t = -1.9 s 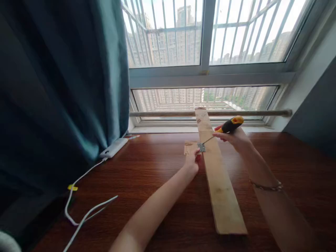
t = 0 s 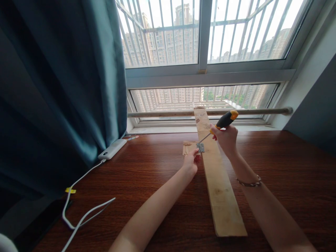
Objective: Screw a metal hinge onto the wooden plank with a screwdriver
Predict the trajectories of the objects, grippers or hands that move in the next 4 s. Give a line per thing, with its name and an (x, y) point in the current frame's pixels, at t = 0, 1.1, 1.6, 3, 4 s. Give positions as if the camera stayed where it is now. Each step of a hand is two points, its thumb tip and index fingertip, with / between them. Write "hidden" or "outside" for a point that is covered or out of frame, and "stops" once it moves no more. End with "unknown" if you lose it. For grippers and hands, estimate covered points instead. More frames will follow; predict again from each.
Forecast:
black and yellow screwdriver: (217, 127) (215, 127) (214, 127) (247, 148) (251, 164)
right hand: (211, 124)/(214, 130) (206, 128)/(209, 130) (208, 127)/(215, 128) (238, 137)/(242, 138) (241, 155)/(244, 150)

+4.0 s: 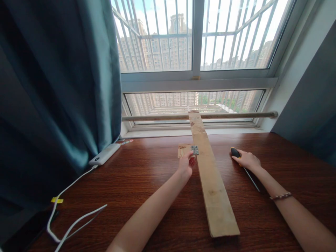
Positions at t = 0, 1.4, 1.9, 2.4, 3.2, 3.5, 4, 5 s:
wooden plank with hinged flap: (208, 165) hidden (208, 166) (208, 165) (207, 166) (208, 165) (208, 165) (278, 159)
right hand: (233, 156)/(236, 151) (165, 177)/(174, 160) (170, 176)/(177, 156) (188, 171)/(199, 151) (204, 172)/(211, 156) (212, 166)/(212, 160) (212, 166)/(212, 169) (286, 167)/(281, 166)

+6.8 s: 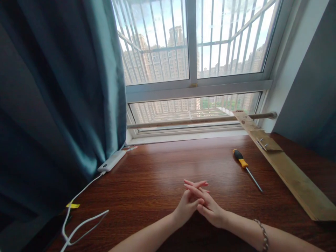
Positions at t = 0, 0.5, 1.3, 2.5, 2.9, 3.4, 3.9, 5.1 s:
left hand: (203, 201)/(204, 182) (205, 194)/(207, 190) stops
right hand: (197, 205)/(187, 187) (195, 195)/(186, 191) stops

